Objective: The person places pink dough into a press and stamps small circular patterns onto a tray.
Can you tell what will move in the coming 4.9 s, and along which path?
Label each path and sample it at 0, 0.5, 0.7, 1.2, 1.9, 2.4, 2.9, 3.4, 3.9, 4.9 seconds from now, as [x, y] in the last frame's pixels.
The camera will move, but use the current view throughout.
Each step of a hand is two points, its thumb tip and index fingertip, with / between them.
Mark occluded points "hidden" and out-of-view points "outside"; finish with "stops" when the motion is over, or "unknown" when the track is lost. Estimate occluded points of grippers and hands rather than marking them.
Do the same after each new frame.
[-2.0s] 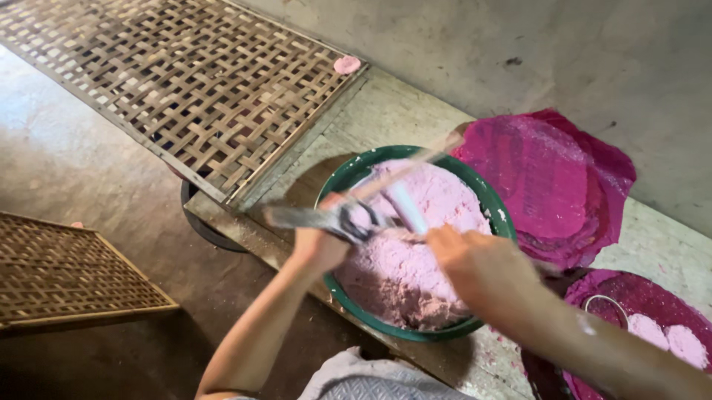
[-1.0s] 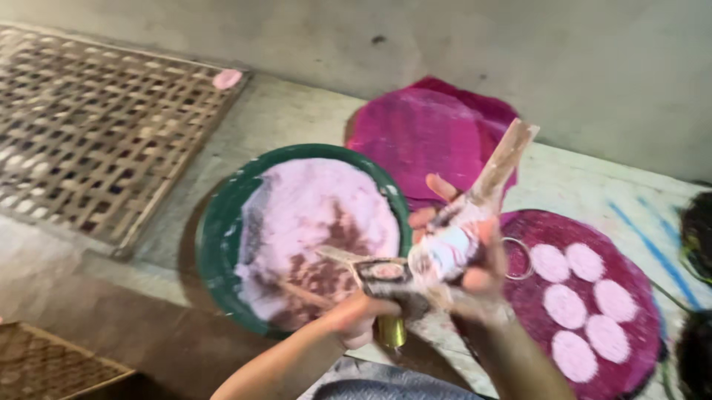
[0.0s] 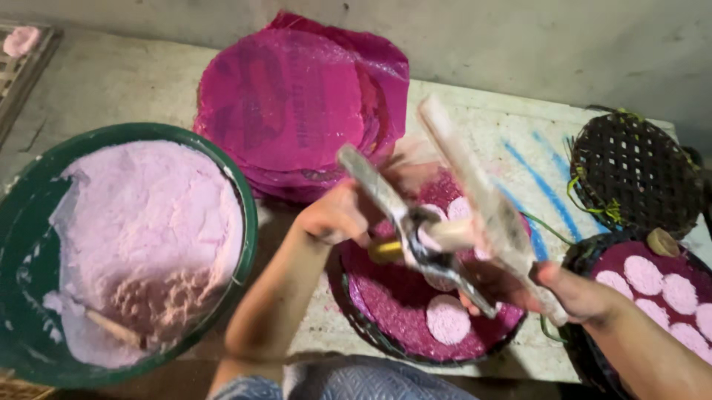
hand dough press with brass nozzle: [445, 237] [444, 213] [445, 207] [413, 201] [419, 189] [446, 201] [514, 227] [566, 288] [577, 292] [582, 289]
white ring mold: [393, 225] [393, 225] [393, 225] [393, 225] [393, 225] [393, 225] [399, 223] [396, 252] [397, 286] [402, 265]
left hand: [363, 246]/[405, 154] [340, 164]/[369, 138] [352, 156]/[368, 131] [316, 140]/[333, 134] [333, 116]/[354, 119] [365, 157]/[390, 168] [399, 232]/[393, 206] [399, 285]/[397, 214] [399, 238]/[408, 218] [384, 247]/[380, 246]
right hand: [554, 274]/[470, 272] [533, 232]/[513, 243] [518, 213]/[504, 235] [458, 214]/[451, 250] [450, 206]/[456, 220] [500, 217]/[461, 237] [557, 277]/[498, 230] [593, 366]/[555, 281] [601, 370]/[565, 284] [611, 376]/[531, 288]

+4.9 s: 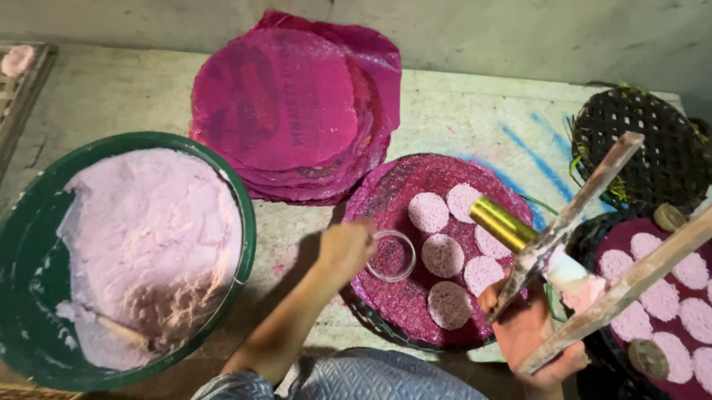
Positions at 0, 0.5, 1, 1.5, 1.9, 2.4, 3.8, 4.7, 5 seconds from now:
hand dough press with brass nozzle: [562, 270] [547, 255] [419, 217] [392, 183] [408, 184] [387, 186] [497, 220] [439, 265] [416, 251]
white ring mold: [390, 256] [386, 214] [378, 209] [378, 209] [378, 209] [378, 209] [387, 216] [393, 272] [393, 272]
left hand: [372, 238]/[368, 238] [372, 204]/[362, 202] [321, 147]/[370, 112] [295, 137]/[315, 134] [318, 145]/[336, 140] [302, 130]/[317, 135] [387, 243]/[387, 180] [337, 196]/[393, 181] [313, 192]/[340, 203]
right hand: [589, 355]/[514, 272] [570, 342]/[514, 269] [469, 233]/[449, 270] [429, 189]/[439, 229] [438, 190]/[452, 225] [416, 200]/[421, 225] [528, 270]/[483, 242] [484, 283]/[476, 320] [455, 246]/[467, 287]

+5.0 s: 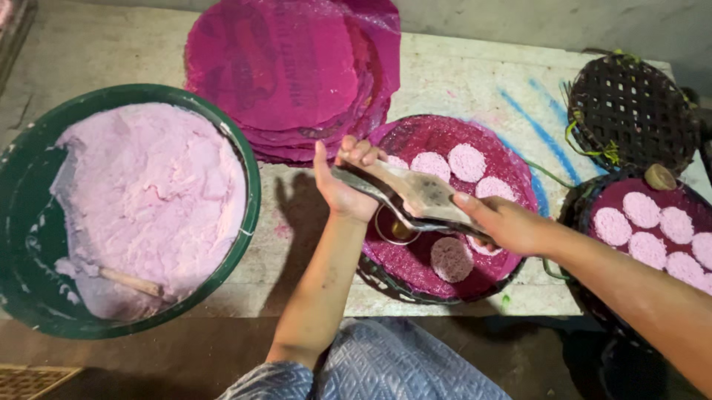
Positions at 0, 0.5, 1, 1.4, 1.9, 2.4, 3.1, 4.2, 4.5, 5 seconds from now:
hand dough press with brass nozzle: [421, 200] [416, 205] [395, 200] [414, 196] [427, 196] [473, 179] [517, 182] [307, 94] stops
white ring mold: [397, 223] [397, 223] [397, 223] [397, 223] [397, 223] [400, 224] [375, 212] [308, 237] [309, 239] [308, 248]
dark woven rack with yellow-green ties: [632, 116] [632, 116] [632, 116] [632, 116] [632, 116] [632, 116] [632, 116] [632, 116] [620, 115] [648, 102]
left hand: [316, 141]/[344, 152] [325, 162]/[343, 169] [302, 151]/[323, 162] [320, 143]/[340, 154] [341, 156]/[384, 156] [386, 228]/[365, 188] [391, 244]/[349, 193] [350, 204]/[345, 178] [328, 230]/[317, 208] [321, 242]/[310, 229]
right hand: [459, 195]/[470, 237] [451, 201]/[477, 233] [430, 203]/[435, 223] [450, 194]/[461, 219] [464, 198]/[471, 227] [505, 206]/[488, 230] [541, 219]/[494, 228] [596, 116]/[589, 117] [633, 119]/[619, 118] [690, 104]/[681, 91]

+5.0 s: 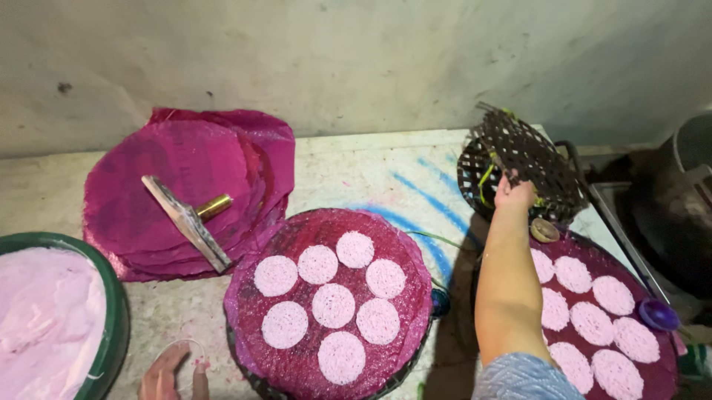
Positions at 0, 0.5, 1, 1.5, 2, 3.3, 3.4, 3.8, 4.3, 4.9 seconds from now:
dark woven rack with yellow-green ties: [532, 161] [475, 143] [531, 249] [536, 282] [551, 295] [543, 301] stops
magenta mesh sheet with dough rounds: [329, 302] [329, 302] [329, 302] [329, 302] [329, 302] [321, 308] [322, 309] [334, 318] [593, 294] [585, 305]
left hand: [202, 359]/[184, 348] [327, 269]/[327, 243] [449, 232]/[452, 230] [481, 275]/[470, 257] [479, 290]/[463, 270] [246, 290]/[232, 281] [245, 290]/[232, 283] [256, 277]/[250, 274] [495, 228]/[489, 222] [452, 243]/[445, 231]
right hand: [535, 166]/[526, 156] [501, 187]/[496, 181] [640, 321]/[623, 308] [628, 347]/[622, 345] [670, 357]/[690, 352] [404, 267]/[407, 261] [401, 270]/[407, 264] [416, 254]/[421, 253] [697, 271]/[699, 272] [686, 294]/[691, 291]

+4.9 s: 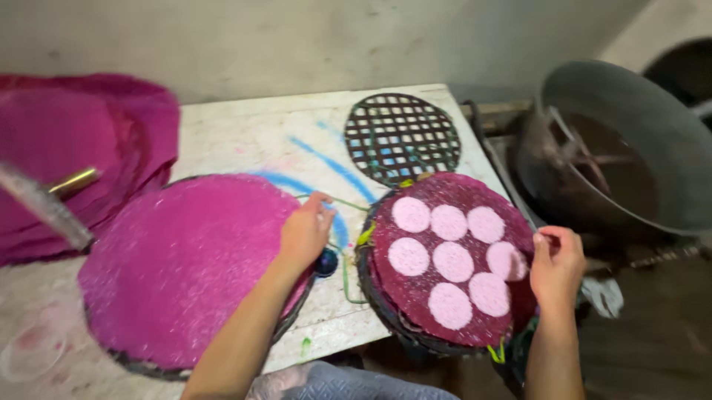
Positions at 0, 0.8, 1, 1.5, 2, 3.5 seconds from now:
hand dough press with brass nozzle: [39, 200] [39, 200] [48, 217] outside outside outside
white ring mold: [30, 354] [30, 354] [73, 363] [167, 322] stops
magenta mesh sheet with dough rounds: [451, 259] [280, 306] [280, 306] [280, 306] [280, 306] hidden
left hand: [333, 213]/[327, 202] [14, 383]/[5, 378] [58, 362]/[51, 357] outside outside outside
right hand: [539, 239]/[543, 235] [87, 261]/[94, 239] [79, 247]/[98, 222] [58, 255]/[70, 243] outside outside

